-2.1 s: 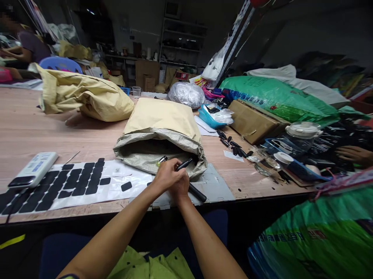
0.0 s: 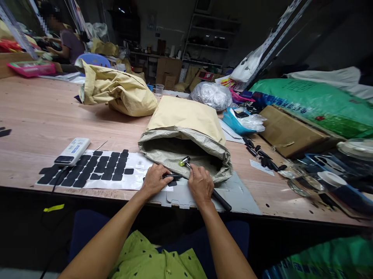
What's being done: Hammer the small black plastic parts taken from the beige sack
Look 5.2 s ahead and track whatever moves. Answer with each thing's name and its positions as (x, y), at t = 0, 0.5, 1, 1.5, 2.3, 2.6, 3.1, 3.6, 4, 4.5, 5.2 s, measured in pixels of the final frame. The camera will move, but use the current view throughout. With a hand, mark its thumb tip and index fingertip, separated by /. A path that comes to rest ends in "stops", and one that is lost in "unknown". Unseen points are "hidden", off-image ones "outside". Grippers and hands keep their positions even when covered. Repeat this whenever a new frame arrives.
small mallet with yellow tip and black handle: (203, 183) (203, 182) (203, 183) (204, 183) (202, 182) (202, 184) (193, 188) (189, 187) (198, 183) (204, 185) (205, 184)
small black plastic part: (171, 176) (182, 209) hidden hidden hidden hidden hidden hidden hidden hidden hidden
small black plastic part: hidden hidden hidden hidden (174, 174) (173, 178) (173, 177) (172, 177) (173, 176) (174, 175) (183, 217)
left hand: (171, 178)/(170, 175) (177, 208)/(179, 206) unknown
right hand: (193, 170)/(191, 165) (193, 170)/(191, 165) (193, 170)/(191, 165) (192, 170)/(191, 165) (192, 170)/(190, 165) (192, 170)/(190, 165) (191, 181)/(188, 172) (187, 182)/(182, 174) (192, 173)/(188, 167) (194, 171)/(193, 166) (194, 171)/(193, 166)

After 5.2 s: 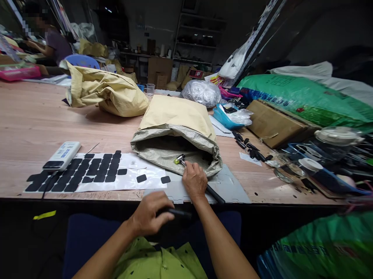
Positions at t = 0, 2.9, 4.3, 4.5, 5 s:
small mallet with yellow tip and black handle: (198, 179) (197, 179) (198, 184) (197, 184) (191, 194)
small black plastic part: hidden hidden (164, 166) (164, 179) (166, 178)
left hand: (174, 214)/(174, 211) (170, 149)/(163, 148) (167, 168)/(167, 166) (167, 181)/(167, 177) (166, 181)/(167, 178)
right hand: (187, 168)/(186, 163) (186, 168)/(185, 162) (189, 171)/(187, 168) (190, 171)/(187, 166) (186, 190)/(184, 179)

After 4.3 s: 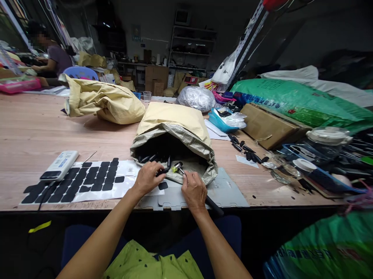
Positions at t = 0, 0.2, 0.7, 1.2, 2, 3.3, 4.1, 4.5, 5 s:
small mallet with yellow tip and black handle: (195, 188) (194, 188) (188, 199) (186, 199) (176, 199) (199, 187) (200, 186) (199, 187) (183, 193)
small black plastic part: (161, 171) (162, 185) (163, 184) (163, 185) (162, 184) hidden hidden hidden hidden
small black plastic part: hidden hidden hidden hidden hidden hidden (170, 170) (164, 184) (164, 182)
left hand: (164, 174)/(164, 171) (164, 187)/(165, 182) (163, 187)/(164, 183) (163, 187)/(165, 184) (163, 187)/(165, 185) (154, 238)/(160, 231) (169, 174)/(169, 171) (164, 185)/(163, 180) (163, 185)/(163, 180)
right hand: (186, 176)/(184, 172) (187, 175)/(184, 171) (183, 196)/(181, 184) (181, 194)/(177, 183) (174, 194)/(168, 184) (189, 175)/(186, 169) (188, 175)/(186, 168) (190, 176)/(186, 167) (180, 190)/(175, 179)

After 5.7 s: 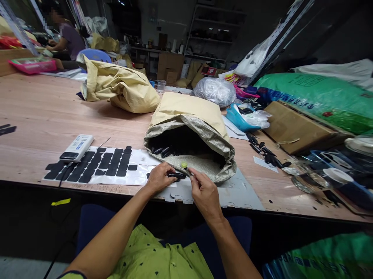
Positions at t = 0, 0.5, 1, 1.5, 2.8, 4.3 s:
small mallet with yellow tip and black handle: (196, 182) (210, 183) stops
small black plastic part: (176, 175) (175, 176) (181, 235) hidden hidden hidden
left hand: (175, 178)/(175, 174) (175, 178)/(175, 174) (178, 237)/(178, 230) unknown
right hand: (193, 176)/(188, 167) (200, 170)/(198, 163) stops

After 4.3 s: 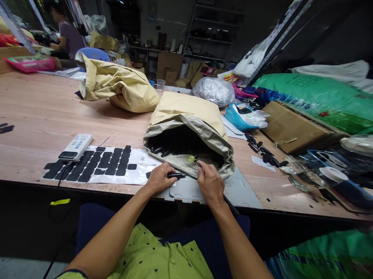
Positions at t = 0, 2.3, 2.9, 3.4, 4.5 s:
small mallet with yellow tip and black handle: (210, 182) (210, 182) (211, 183) (211, 182) (191, 190)
right hand: (201, 169)/(198, 161) (200, 168)/(198, 162) (200, 169)/(198, 162) (200, 168)/(198, 162) (187, 186)/(182, 176)

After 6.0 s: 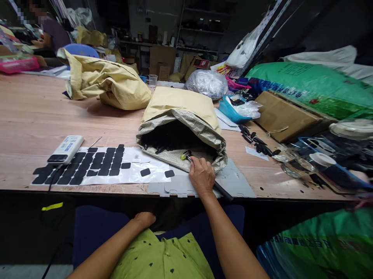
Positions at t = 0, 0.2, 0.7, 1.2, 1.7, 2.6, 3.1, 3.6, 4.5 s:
small mallet with yellow tip and black handle: (205, 177) (205, 176) (205, 176) (205, 177) (192, 182) (206, 177) stops
small black plastic part: hidden hidden (160, 149) (168, 169) (170, 168) (169, 170) (193, 230) hidden hidden
left hand: (158, 216)/(161, 208) (180, 219)/(183, 216) (161, 150)/(158, 150) (169, 171)/(169, 167) (169, 171)/(170, 167) (169, 172)/(169, 168) (189, 231)/(190, 223) (162, 221)/(166, 213) (150, 147)/(148, 146)
right hand: (193, 163)/(192, 157) (194, 163)/(192, 157) (193, 163)/(191, 157) (195, 163)/(192, 157) (187, 177)/(184, 168) (194, 162)/(192, 157) stops

